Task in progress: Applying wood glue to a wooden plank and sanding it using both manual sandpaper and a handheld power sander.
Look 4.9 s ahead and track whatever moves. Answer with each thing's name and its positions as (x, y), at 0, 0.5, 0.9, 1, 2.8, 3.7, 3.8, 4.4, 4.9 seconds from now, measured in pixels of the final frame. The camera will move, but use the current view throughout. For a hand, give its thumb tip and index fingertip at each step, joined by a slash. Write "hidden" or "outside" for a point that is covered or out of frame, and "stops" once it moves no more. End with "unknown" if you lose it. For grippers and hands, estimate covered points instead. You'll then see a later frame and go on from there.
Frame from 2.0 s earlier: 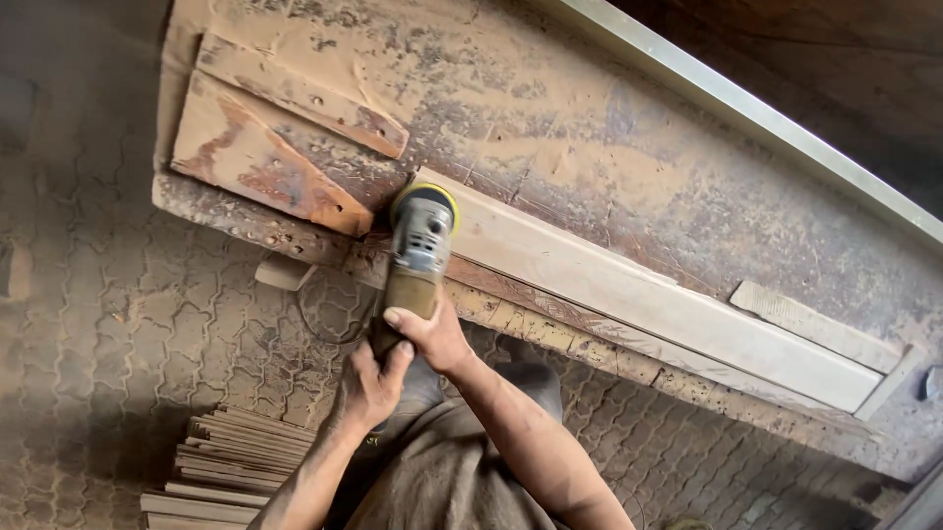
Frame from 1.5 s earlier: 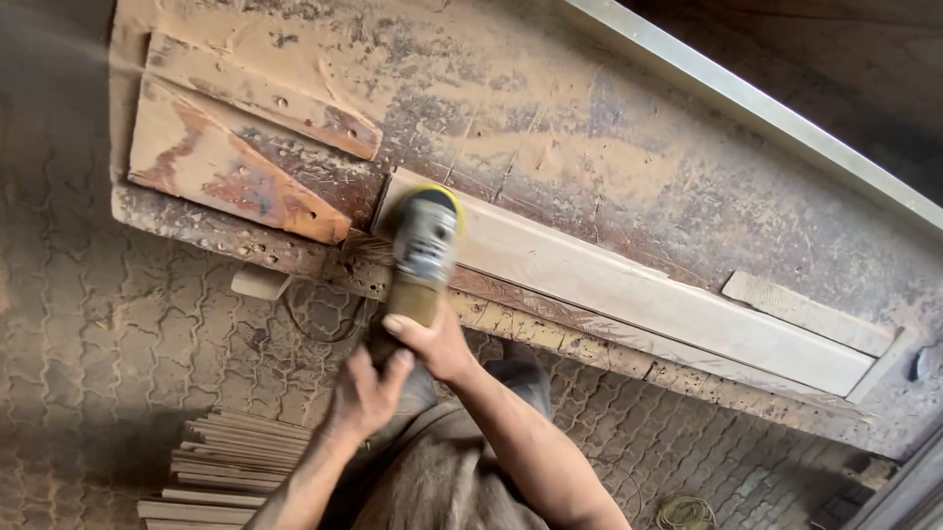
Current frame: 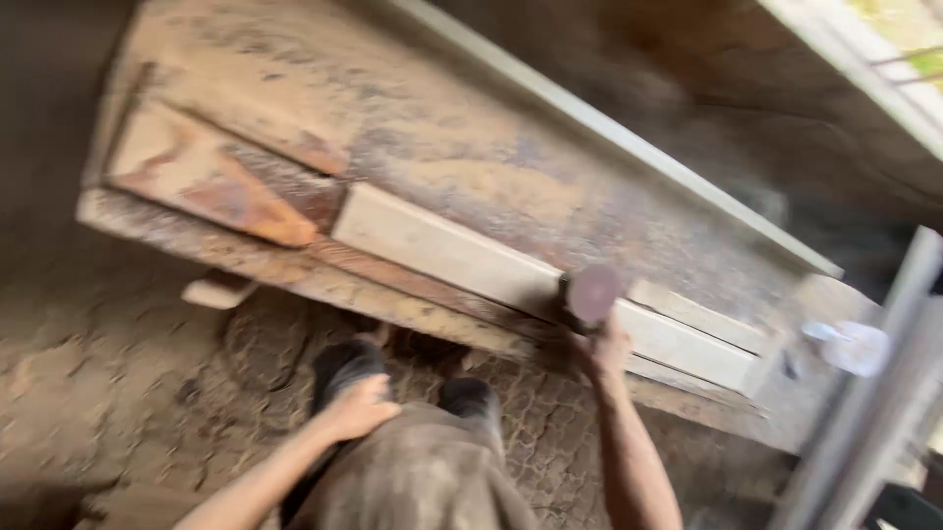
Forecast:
small white glue bottle: (815, 331) (815, 331) (815, 331) (821, 324) (392, 303) (349, 249) (368, 243) (373, 237) (352, 227)
left hand: (397, 406)/(389, 386) (455, 387)/(445, 367) (614, 450)/(596, 428) (629, 445)/(612, 420) (417, 313)/(398, 302) (361, 262)/(342, 255) (380, 257)/(363, 252) (383, 255)/(369, 253) (366, 250)/(355, 248)
right hand: (562, 323)/(593, 297) (686, 360)/(706, 348) (846, 334)/(863, 331) (847, 331)/(857, 328) unknown

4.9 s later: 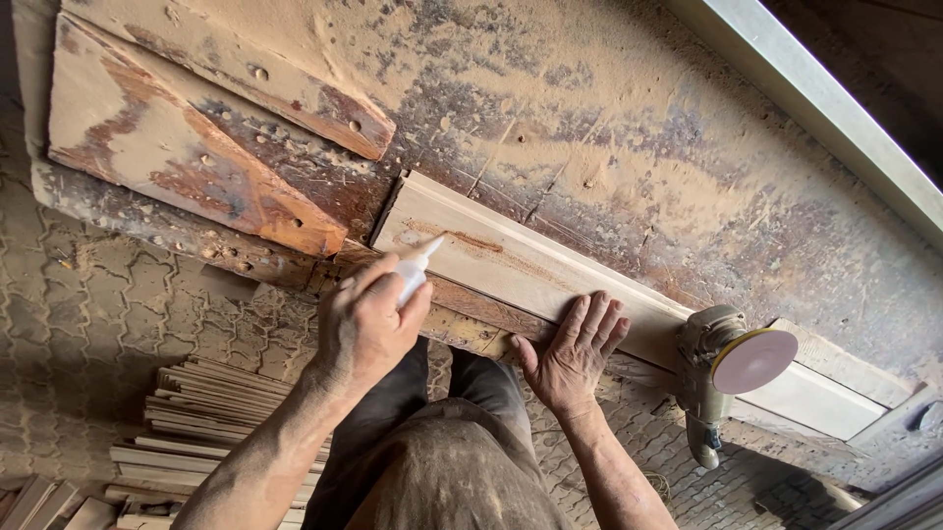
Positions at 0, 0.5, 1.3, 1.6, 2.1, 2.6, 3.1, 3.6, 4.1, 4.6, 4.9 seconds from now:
handheld power disc sander: (712, 380) (712, 380) (712, 380) (712, 380) (712, 380) (712, 380) (680, 357) (788, 501) (760, 483) (806, 475) (841, 483)
small white glue bottle: (411, 274) (364, 259) (476, 290) (386, 292) (379, 284) (665, 470) (891, 471) stops
left hand: (427, 289)/(412, 282) (389, 272)/(370, 264) (487, 305)/(468, 302) (407, 302)/(385, 292) (395, 301)/(380, 284) (637, 483)/(661, 443) (703, 363)/(635, 343) outside/(752, 475) (706, 518)/(669, 474) (762, 510)/(721, 473) (786, 509)/(747, 477)
right hand: (514, 340)/(587, 297) (517, 339)/(590, 297) (515, 338)/(587, 295) (517, 338)/(589, 295) (512, 339)/(586, 292) (657, 480)/(680, 450) (884, 461)/(909, 476) outside/(805, 499) outside/(773, 481) (816, 507)/(792, 466) (822, 507)/(795, 473)

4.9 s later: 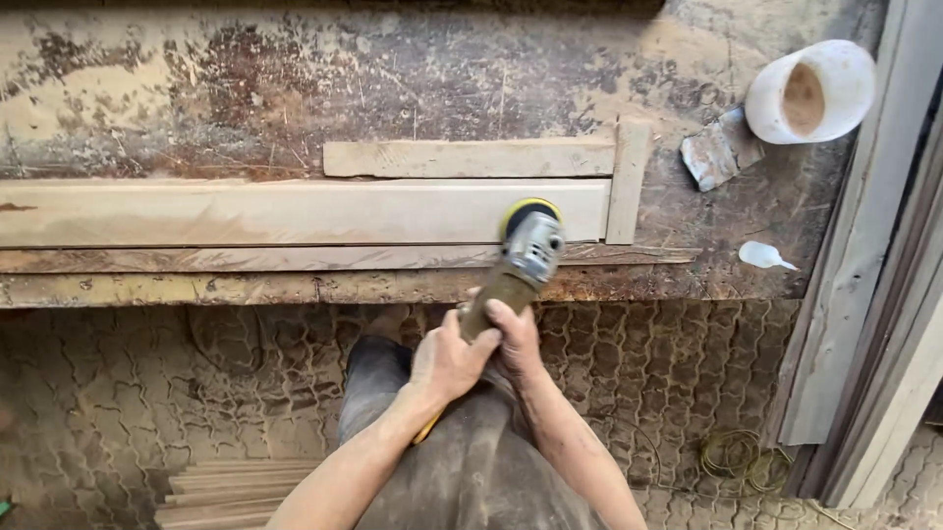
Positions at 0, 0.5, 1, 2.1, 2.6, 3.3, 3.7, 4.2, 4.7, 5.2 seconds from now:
handheld power disc sander: (519, 271) (432, 274) (358, 276) outside (20, 273) outside outside (172, 277) outside (172, 292)
left hand: (489, 334)/(461, 321) (422, 342)/(408, 329) (345, 346)/(331, 333) outside (49, 356)/(57, 352) outside/(14, 358) outside/(4, 357) (160, 348)/(177, 336) (42, 355)/(75, 358) (183, 365)/(199, 357)
right hand: (485, 305)/(475, 287) (409, 316)/(411, 289) (333, 320)/(334, 308) outside outside/(0, 322) outside outside (159, 321)/(177, 310) outside (143, 347)/(163, 329)

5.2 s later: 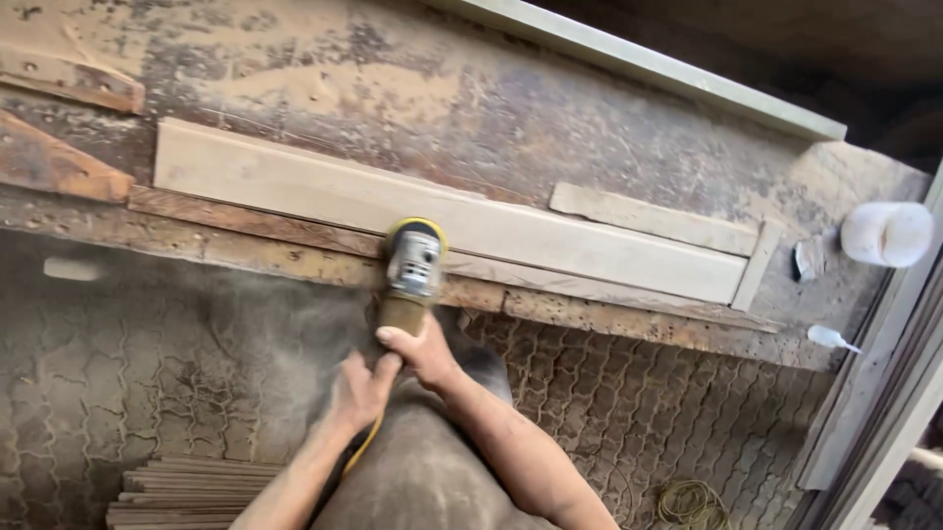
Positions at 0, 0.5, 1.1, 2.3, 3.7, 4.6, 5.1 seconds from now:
handheld power disc sander: (410, 287) (533, 297) (192, 246) (495, 295) (797, 306) hidden hidden
long pale wooden plank: (457, 222) (457, 222) (457, 222) (457, 222) (462, 277) outside outside
left hand: (396, 357)/(387, 350) (505, 355)/(469, 340) (218, 320)/(221, 307) (485, 363)/(473, 352) (410, 341)/(376, 336) outside outside
right hand: (384, 334)/(386, 319) (507, 329)/(499, 320) (171, 301)/(194, 270) (488, 345)/(483, 308) (762, 333)/(807, 330) unknown

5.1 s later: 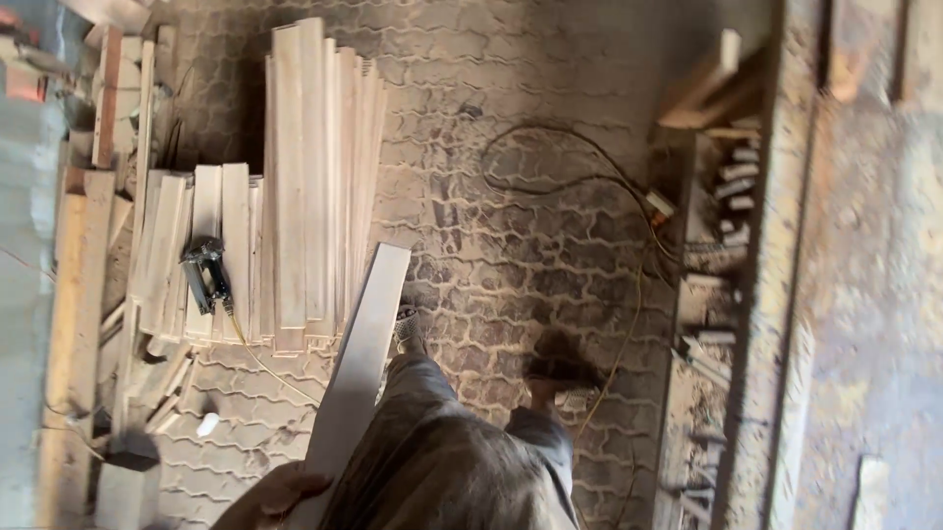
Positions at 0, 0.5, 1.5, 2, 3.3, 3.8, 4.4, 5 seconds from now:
long pale wooden plank: (348, 405) (271, 370) (314, 198) (290, 205) (310, 192) (336, 172) (353, 201) (340, 199)
bunch of pinkish wooden planks: hidden hidden hidden (299, 187) (299, 187) (323, 207) (299, 219) (289, 215)
left hand: (327, 468)/(337, 474) (258, 411)/(261, 415) (308, 246)/(297, 239) (283, 254)/(271, 248) (287, 305)/(252, 326) (299, 346)/(307, 358) (272, 364)/(285, 369) (287, 345)/(297, 366)

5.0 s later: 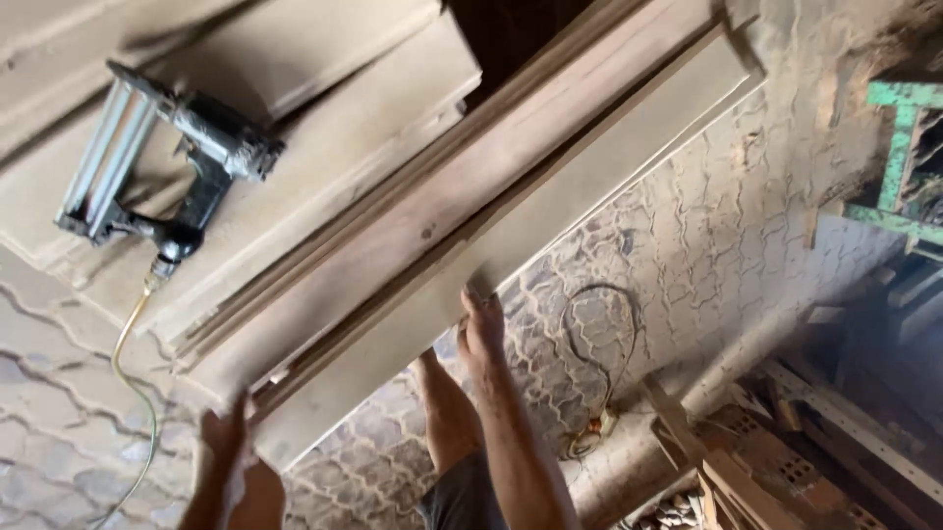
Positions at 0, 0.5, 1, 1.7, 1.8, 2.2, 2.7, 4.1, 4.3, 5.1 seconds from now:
long pale wooden plank: (508, 247) (451, 214) (430, 218) (431, 212) (431, 212) (431, 212) (431, 212) hidden hidden hidden
left hand: (241, 386)/(219, 405) (222, 415)/(200, 425) (242, 384)/(195, 383) (240, 407)/(271, 394) unknown
right hand: (463, 287)/(468, 275) (431, 262)/(431, 250) (413, 259)/(431, 252) (610, 153)/(647, 143) (675, 106)/(718, 99) (752, 47)/(820, 28) (703, 89)/(753, 53) outside outside outside

